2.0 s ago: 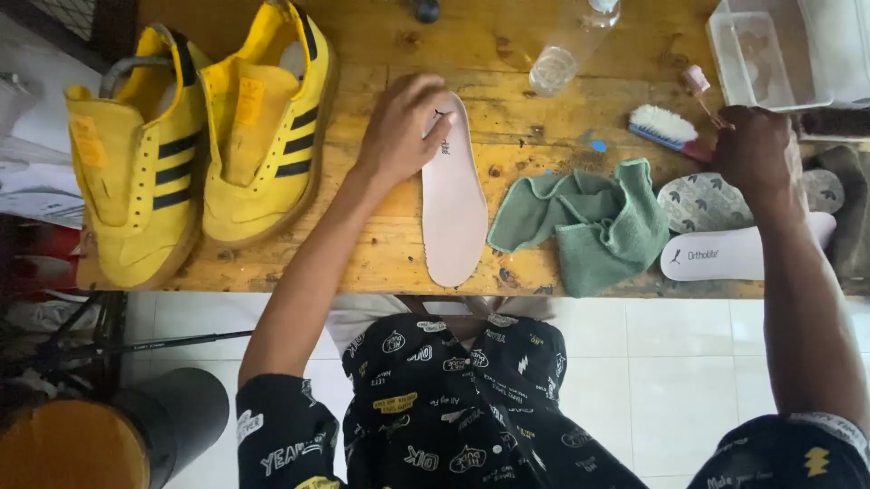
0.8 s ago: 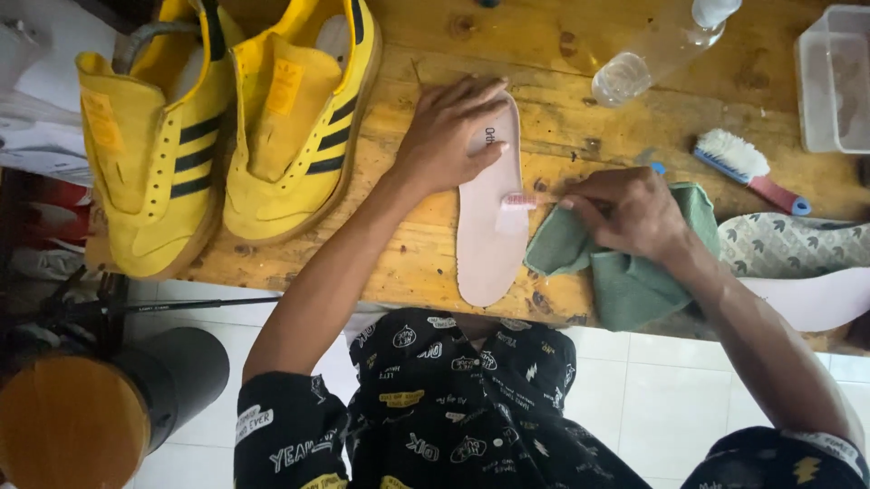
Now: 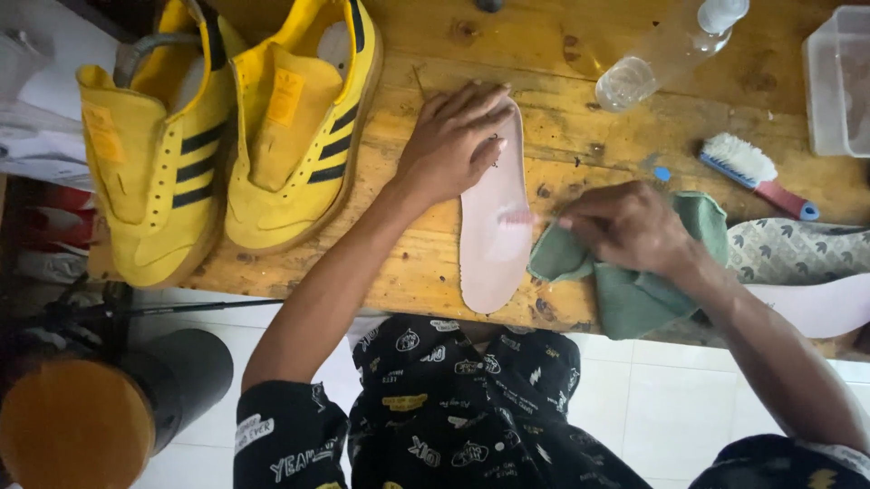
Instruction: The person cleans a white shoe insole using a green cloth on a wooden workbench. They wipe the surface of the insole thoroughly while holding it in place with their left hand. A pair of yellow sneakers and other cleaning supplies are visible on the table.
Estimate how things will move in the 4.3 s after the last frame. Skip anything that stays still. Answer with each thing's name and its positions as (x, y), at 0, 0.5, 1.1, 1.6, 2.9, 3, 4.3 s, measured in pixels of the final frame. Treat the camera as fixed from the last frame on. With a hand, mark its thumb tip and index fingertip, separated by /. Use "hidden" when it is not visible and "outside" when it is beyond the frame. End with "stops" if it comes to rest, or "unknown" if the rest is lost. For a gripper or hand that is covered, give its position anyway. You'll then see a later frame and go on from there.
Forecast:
pink toothbrush: (551, 219) (546, 217) (544, 201) (529, 249) (532, 201) (524, 228) (506, 206)
left hand: (504, 141)/(514, 108) (500, 140)/(514, 112) (499, 139)/(512, 107) (500, 141)/(515, 108) (465, 101)/(478, 82) (452, 112)/(483, 83) (463, 145)/(522, 152)
right hand: (575, 214)/(555, 225) (573, 214)/(552, 232) (556, 195)/(543, 195) (540, 247)/(523, 253) (537, 191)/(536, 206) (539, 217)/(535, 245) (511, 208)/(529, 220)

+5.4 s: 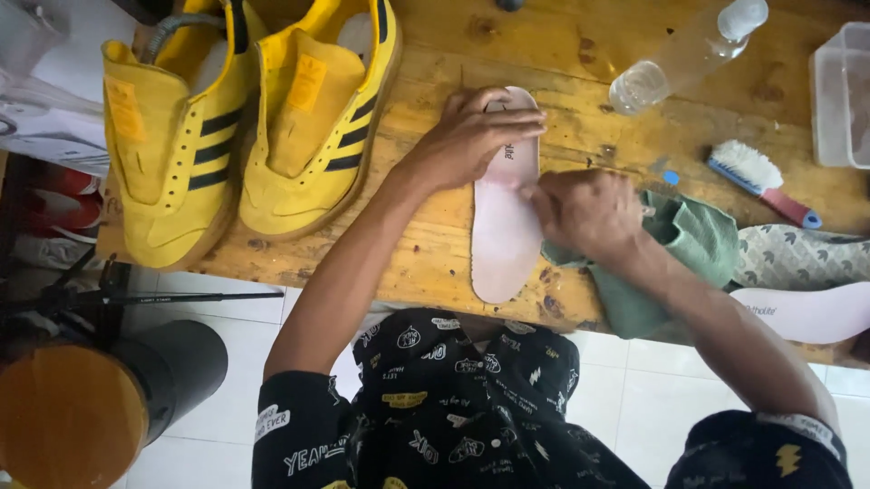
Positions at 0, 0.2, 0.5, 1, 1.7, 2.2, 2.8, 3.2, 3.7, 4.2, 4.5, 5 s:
pink toothbrush: (530, 189) (521, 222) (564, 184) (564, 221) (538, 219) (544, 184) (557, 199) (543, 246) (598, 193) outside outside outside
right hand: (526, 182)/(558, 211) (524, 211)/(530, 224) (570, 187)/(599, 206) (563, 229)/(578, 235) (541, 227)/(567, 243) (564, 189)/(582, 212) (564, 228)/(587, 240) (543, 251)/(565, 251) (627, 219)/(607, 216) outside outside (864, 179)/outside

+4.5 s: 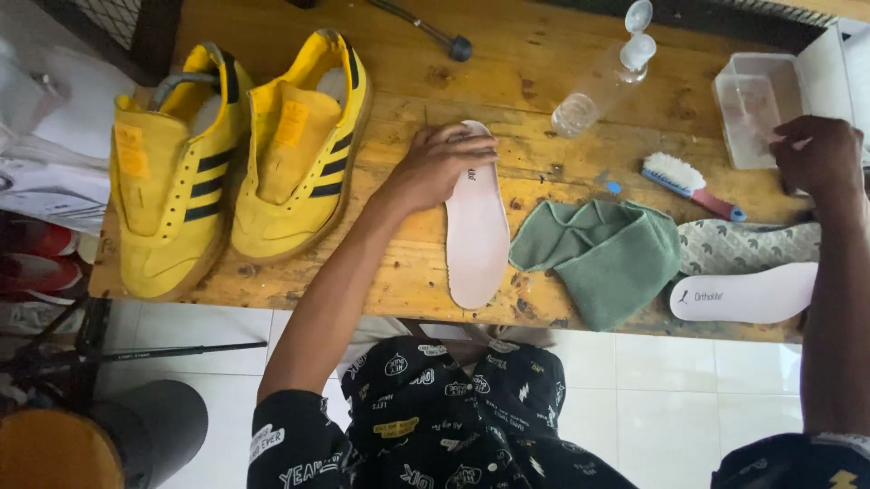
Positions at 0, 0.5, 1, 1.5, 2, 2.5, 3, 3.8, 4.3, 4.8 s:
pink toothbrush: (775, 139) (784, 137) (561, 244) (514, 249) (528, 242) (521, 244) (517, 234) (501, 235) (522, 214) (545, 203)
left hand: (442, 169)/(498, 160) (446, 170)/(497, 159) (447, 167)/(506, 158) (445, 168)/(504, 158) (460, 169)/(503, 158) (455, 169)/(503, 160) (458, 164)/(500, 160) (454, 159)/(490, 149) stops
right hand: (777, 140)/(777, 128) (781, 183)/(793, 142) (584, 252)/(575, 244) (531, 255)/(515, 244) (534, 244)/(524, 240) (533, 250)/(517, 245) (530, 244)/(521, 243) (522, 245)/(513, 247) (537, 226)/(529, 227) (554, 213)/(551, 211)

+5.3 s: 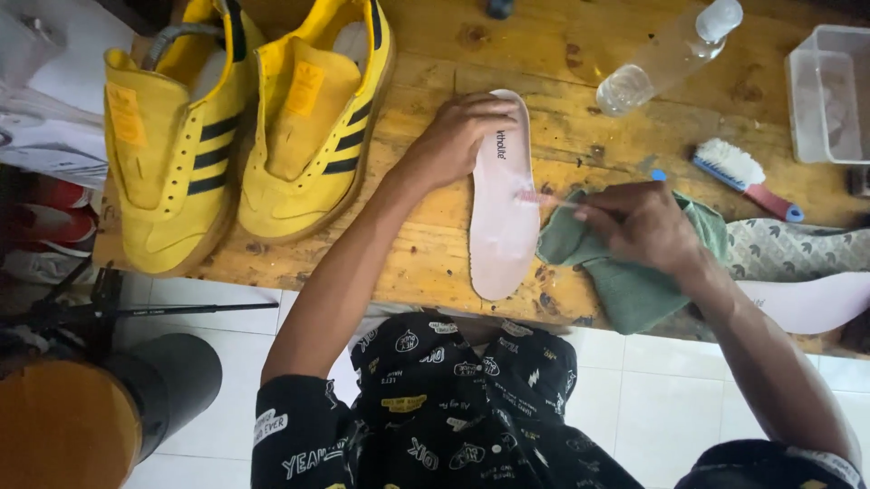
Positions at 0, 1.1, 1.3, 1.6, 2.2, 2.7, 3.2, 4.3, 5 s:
pink toothbrush: (567, 204) (529, 210) (525, 205) (525, 190) (521, 225) (552, 236) (549, 239) (518, 261) (548, 227)
right hand: (576, 217)/(569, 211) (548, 228)/(546, 227) (541, 216)/(543, 227) (542, 205)/(546, 216) (535, 229)/(538, 244) (563, 247)/(563, 256) (564, 248)/(553, 249) (529, 276)/(533, 283) (555, 246)/(569, 269)

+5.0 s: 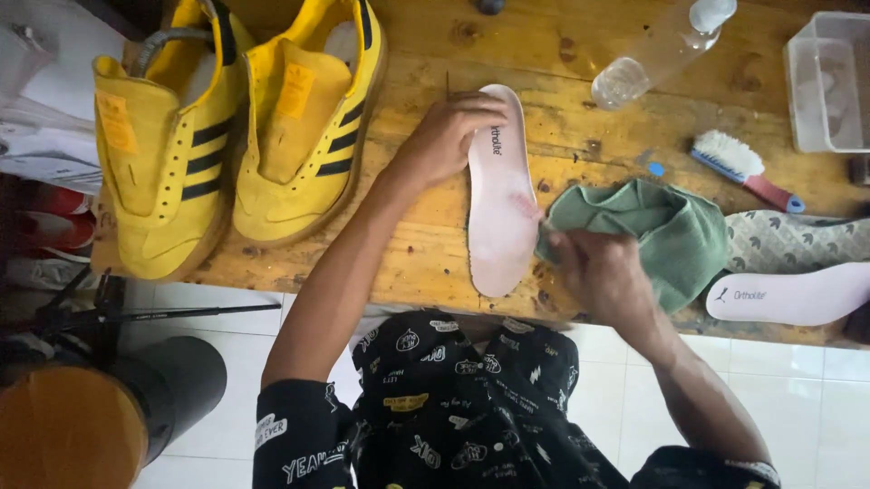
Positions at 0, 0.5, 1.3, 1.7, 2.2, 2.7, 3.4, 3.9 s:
pink toothbrush: (546, 224) (547, 214) (538, 187) (525, 227) (543, 255) (559, 265) (544, 247) (559, 237)
right hand: (553, 243)/(569, 266) (556, 221)/(565, 238) (547, 198)/(560, 213) (544, 248)/(543, 248) (549, 263)/(563, 283) (570, 273)/(583, 291) (565, 278)/(562, 278) (561, 279)/(554, 262)

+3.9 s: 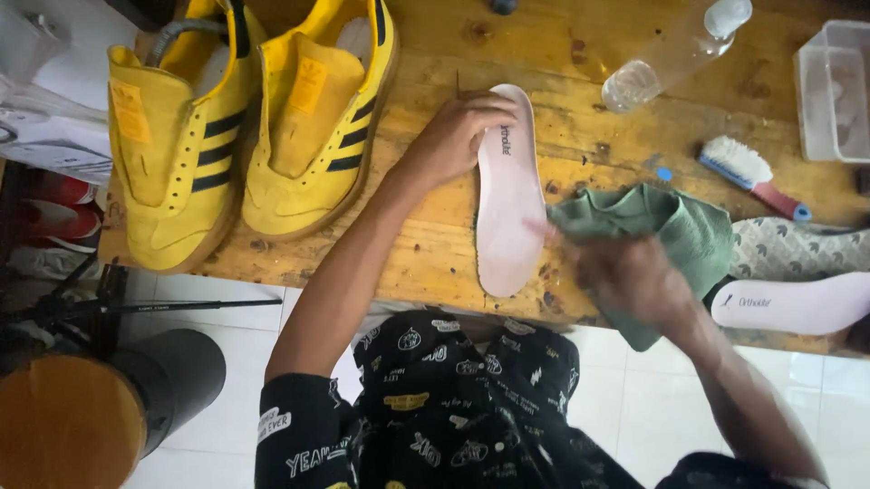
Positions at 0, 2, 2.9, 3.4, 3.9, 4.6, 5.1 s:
pink toothbrush: (565, 240) (525, 246) (528, 194) (552, 189) (575, 190) (545, 241) (531, 265)
right hand: (567, 282)/(560, 265) (534, 252)/(542, 266) (542, 210)/(550, 219) (562, 211)/(565, 221) (574, 220)/(587, 234) (553, 245)/(577, 262) (540, 264)/(553, 277)

